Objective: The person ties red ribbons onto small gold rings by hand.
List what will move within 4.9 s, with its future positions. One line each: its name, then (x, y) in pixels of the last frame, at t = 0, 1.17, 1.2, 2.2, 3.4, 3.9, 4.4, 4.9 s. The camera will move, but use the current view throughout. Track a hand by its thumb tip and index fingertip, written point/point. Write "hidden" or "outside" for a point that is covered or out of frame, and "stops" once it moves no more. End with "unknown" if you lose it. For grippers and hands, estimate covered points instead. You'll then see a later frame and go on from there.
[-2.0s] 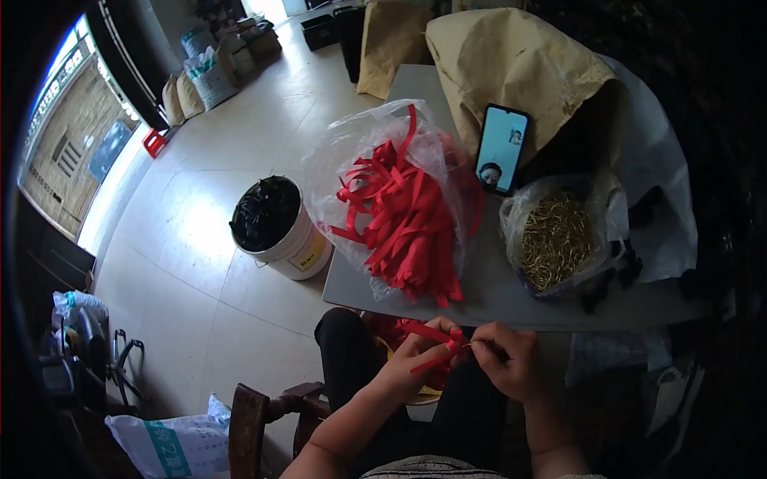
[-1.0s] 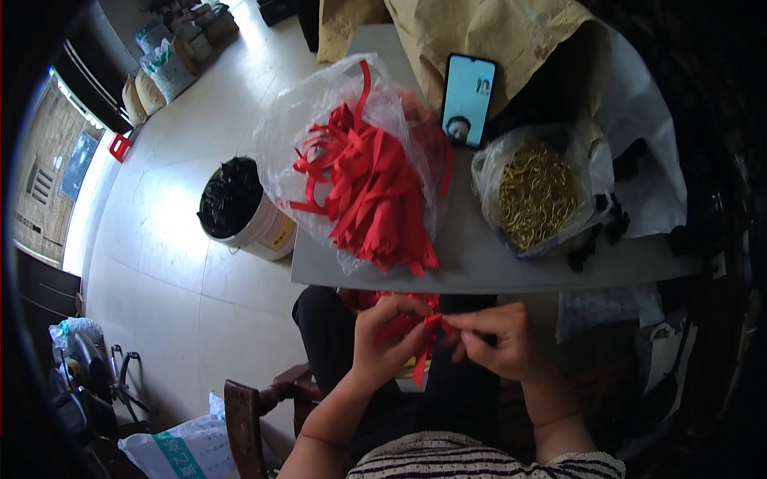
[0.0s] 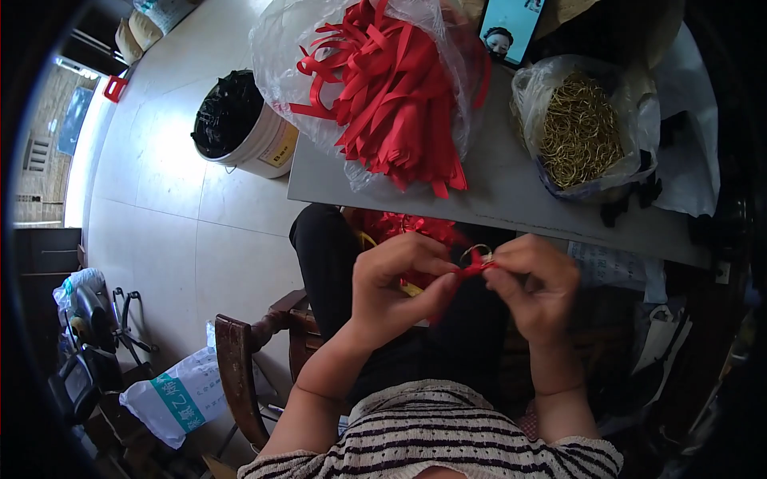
red ribbon: (472, 268) (471, 270) (470, 270) (476, 259) (466, 267) (474, 276) (467, 292) hidden
left hand: (448, 281)/(445, 270) (452, 267)/(453, 261) (452, 268)/(452, 260) (471, 279)/(464, 264) (469, 280)/(469, 262) (463, 276)/(452, 288) (457, 290)/(429, 306) (423, 262)/(412, 257)
right hand: (484, 272)/(492, 264) (486, 257)/(489, 257) (487, 256)/(490, 256) (484, 251)/(492, 259) (470, 279)/(474, 281) (479, 274)/(491, 265) (476, 287)/(484, 283) (452, 175)/(455, 163)

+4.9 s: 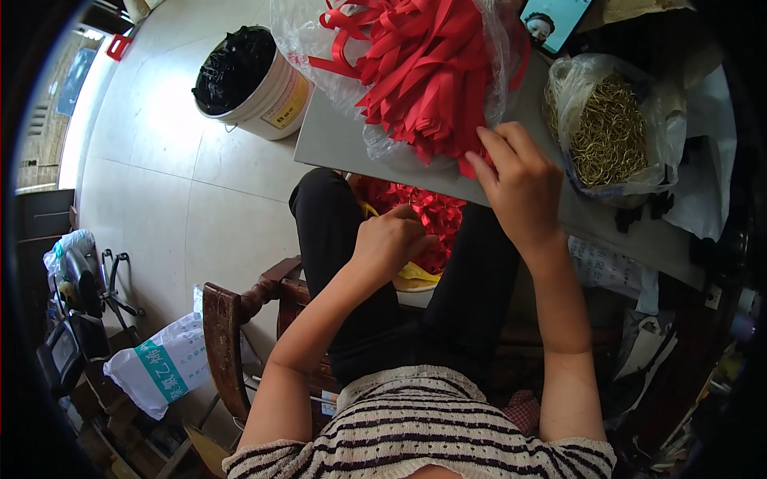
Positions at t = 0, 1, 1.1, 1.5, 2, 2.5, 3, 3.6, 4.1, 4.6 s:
red ribbon: (469, 162) (497, 211) (500, 227) (500, 226) (516, 202) (499, 215) (512, 211) (489, 301) (484, 287) (463, 262)
left hand: (432, 240)/(421, 234) (490, 213)/(504, 210) (499, 221)/(514, 219) (493, 223)/(513, 209) (495, 223)/(511, 197) (485, 231)/(501, 190) (472, 203)/(478, 153) (482, 308)/(487, 297) (479, 294)/(480, 286) (459, 243)/(458, 232)
right hand: (480, 152)/(485, 140) (501, 228)/(514, 217) (509, 214)/(517, 207) (502, 210)/(522, 181) (503, 205)/(534, 159) (555, 195)/(596, 174) (509, 227)/(510, 208) (492, 305)/(491, 299) (491, 289)/(489, 282) (484, 304)/(490, 297)

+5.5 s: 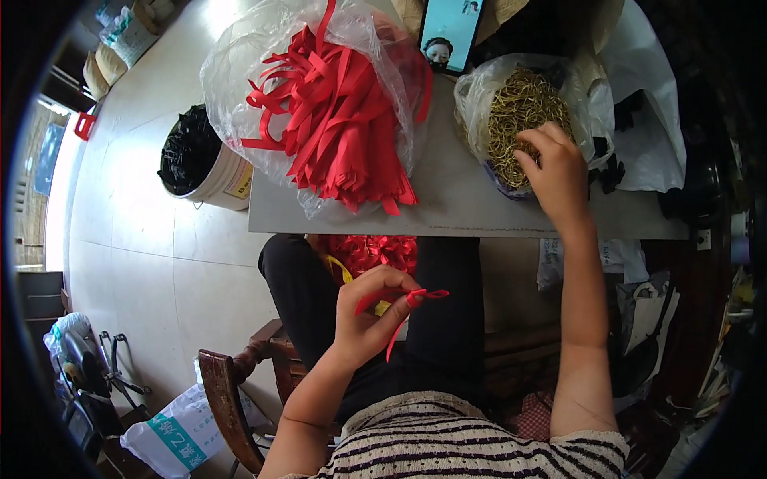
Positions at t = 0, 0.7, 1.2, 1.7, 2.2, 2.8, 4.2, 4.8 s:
red ribbon: (415, 296) (466, 239) (440, 302) (409, 260) (419, 264) (432, 286) (434, 267) (436, 268)
small gold ring: hidden hidden (464, 252) (439, 264) (435, 264) (446, 272) (429, 256) (431, 257)
left hand: (416, 298)/(414, 288) (473, 245)/(471, 235) (445, 296)/(454, 280) (415, 259)/(416, 248) (420, 267)/(423, 257) (437, 293)/(434, 269) (421, 276)/(421, 271) (425, 288)/(423, 273)
right hand: (526, 148)/(528, 141) (529, 184)/(524, 178) (478, 242)/(472, 255) (449, 260)/(454, 253) (444, 267)/(442, 259) (443, 280)/(451, 273) (438, 262)/(448, 258) (444, 260)/(450, 263)

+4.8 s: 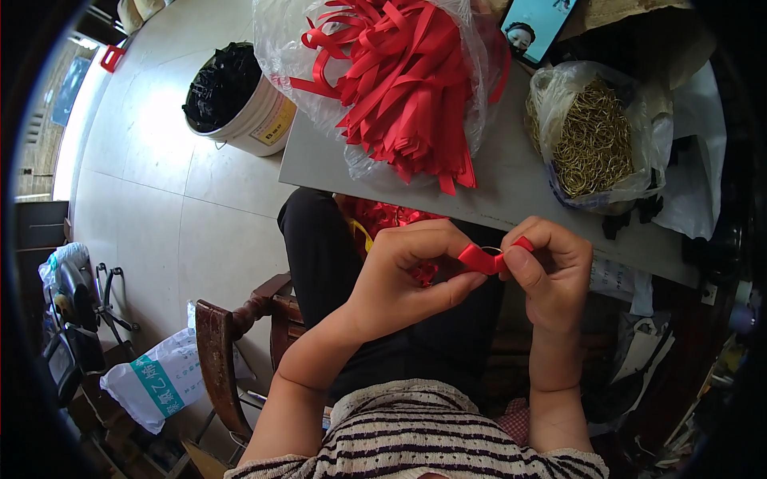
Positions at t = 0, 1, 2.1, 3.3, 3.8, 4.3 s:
red ribbon: hidden hidden hidden (465, 174) (466, 169) (475, 322)
left hand: (477, 281)/(480, 264) (488, 282)/(485, 261) (488, 275)/(479, 283) (440, 251)/(441, 242) (467, 180)/(480, 181) (486, 220)/(506, 217)
right hand: (506, 256)/(509, 259) (496, 266)/(497, 266) (504, 270)/(518, 267) (472, 162)/(481, 159) (453, 310)/(459, 303) (706, 350)/(713, 303)

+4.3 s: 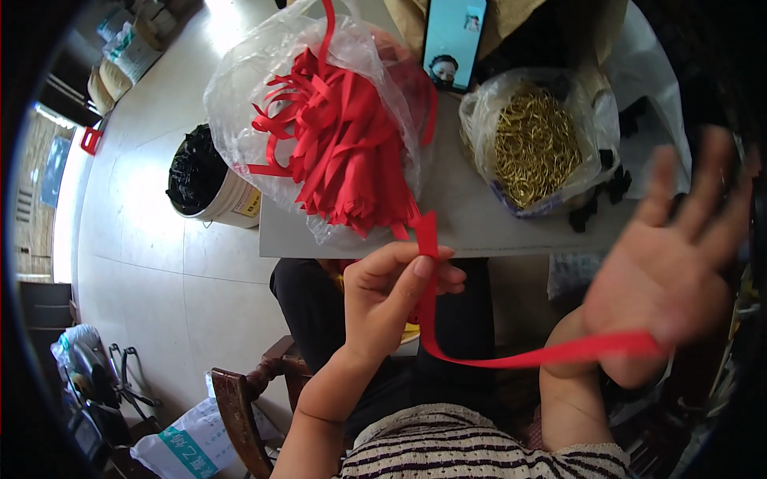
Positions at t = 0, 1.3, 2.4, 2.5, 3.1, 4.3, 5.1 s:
red ribbon: (434, 347) (458, 258) (444, 285) (445, 278) (440, 293) (426, 302) (453, 272)
left hand: (422, 260)/(443, 251) (444, 272)/(468, 258) (434, 291)/(429, 241) (438, 299)/(433, 244) (436, 300)/(435, 288) (426, 306)/(422, 294) (460, 264)/(462, 248)
right hand: (652, 333)/(651, 282) (464, 245)/(473, 239) (465, 287)/(460, 276) (470, 282)/(465, 271) (448, 296)/(445, 287) (513, 180)/(521, 183) (488, 217)/(490, 219)

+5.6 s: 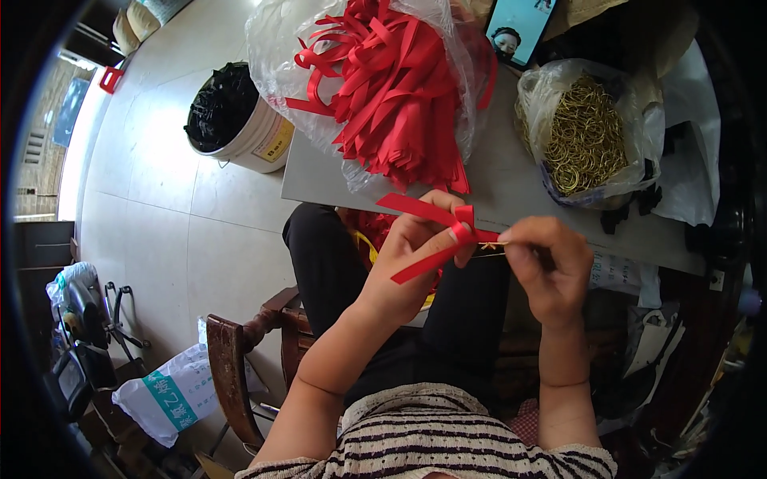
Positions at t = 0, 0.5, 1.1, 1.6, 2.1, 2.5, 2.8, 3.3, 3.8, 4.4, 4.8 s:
red ribbon: (458, 230) (464, 240) (463, 246) (480, 281) (479, 256) (503, 241) (500, 309) (471, 253) (479, 257) (479, 278) (480, 267)
small gold ring: (490, 248) (494, 249) (479, 234) (494, 260) (498, 233) (513, 236) (490, 264) (484, 254) (478, 245) (486, 265) (477, 255)
left hand: (461, 225)/(464, 210) (464, 236)/(472, 225) (464, 245)/(462, 230) (481, 293)/(481, 262) (471, 263)/(467, 250) (476, 260)/(487, 233) (472, 318)/(489, 308) (451, 258)/(458, 245) (466, 272)/(468, 254) (456, 269)/(452, 274) (464, 284)/(464, 272)
right hand: (506, 246)/(505, 243) (517, 233)/(513, 234) (484, 255)/(489, 240) (487, 275)/(497, 266) (493, 251)/(505, 248) (515, 251)/(518, 235) (548, 235)/(476, 228) (601, 416)/(571, 338) (477, 254)/(496, 253) (496, 264)/(500, 266) (492, 262)/(494, 264)

